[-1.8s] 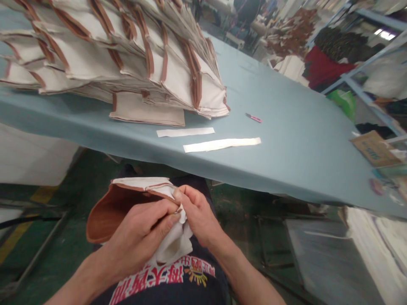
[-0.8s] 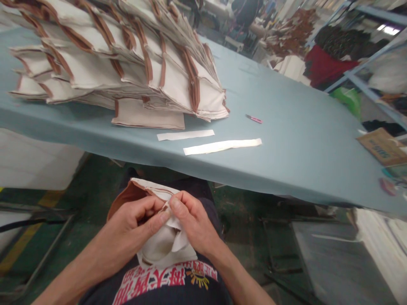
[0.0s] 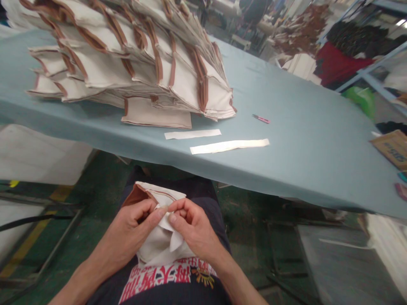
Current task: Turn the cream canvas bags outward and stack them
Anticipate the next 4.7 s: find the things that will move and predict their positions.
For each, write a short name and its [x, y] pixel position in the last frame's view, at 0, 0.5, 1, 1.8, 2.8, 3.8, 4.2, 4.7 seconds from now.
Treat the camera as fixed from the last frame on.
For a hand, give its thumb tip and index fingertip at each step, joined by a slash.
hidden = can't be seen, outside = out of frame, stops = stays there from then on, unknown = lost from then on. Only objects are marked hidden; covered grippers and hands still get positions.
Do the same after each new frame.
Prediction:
cream canvas bag with brown lining: [157, 227] [163, 226] [168, 224] [168, 203] [156, 217] [156, 215] [161, 217] [165, 214]
left hand: [167, 208]/[147, 229] [172, 205]/[151, 225] [173, 204]/[152, 224] [206, 224]/[179, 237] [174, 232]/[162, 256] [162, 233]/[151, 259] [166, 226]/[157, 249] [169, 222]/[167, 235]
right hand: [160, 214]/[166, 215] [183, 224]/[178, 223] [212, 227]/[205, 229] [221, 206]/[210, 203] [185, 232]/[169, 201] [143, 264]/[160, 227] [149, 257]/[183, 231] [162, 235]/[183, 228]

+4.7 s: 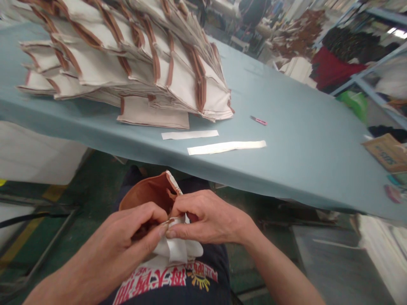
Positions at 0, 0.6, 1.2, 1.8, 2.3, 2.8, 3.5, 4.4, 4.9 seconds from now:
cream canvas bag with brown lining: [160, 217] [157, 222] [156, 223] [156, 225] [152, 230] [151, 234] [154, 232] stops
left hand: [164, 225]/[162, 238] [167, 223]/[165, 241] [168, 222]/[163, 240] [171, 219]/[165, 236] [173, 222]/[165, 238] [174, 221]/[167, 237] [177, 220]/[167, 237] [173, 216]/[173, 239] [177, 221]/[169, 241]
right hand: [157, 239]/[179, 231] [157, 241]/[180, 229] [157, 237]/[180, 228] [160, 231]/[183, 225] [160, 230]/[180, 227] [160, 228]/[179, 226] [163, 228]/[182, 225] [175, 212]/[194, 226] [173, 238]/[185, 233]

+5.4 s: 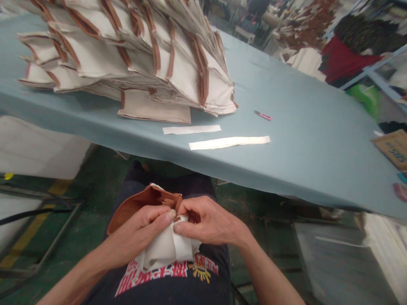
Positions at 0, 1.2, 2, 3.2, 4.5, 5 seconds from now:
left hand: [180, 214]/[170, 235] [176, 210]/[172, 230] [183, 230]/[164, 253] [183, 229]/[164, 252] [181, 218]/[172, 235] [182, 220]/[173, 235]
right hand: [172, 230]/[187, 226] [172, 225]/[183, 224] [169, 246]/[182, 239] [168, 248]/[182, 237] [173, 229]/[183, 229] [174, 225]/[184, 228]

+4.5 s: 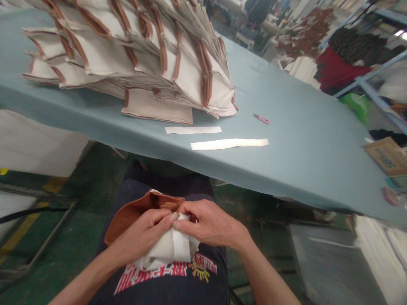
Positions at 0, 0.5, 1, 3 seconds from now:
right hand: [175, 226]/[185, 226] [176, 222]/[185, 225] [174, 220]/[184, 224] [171, 217]/[181, 222]

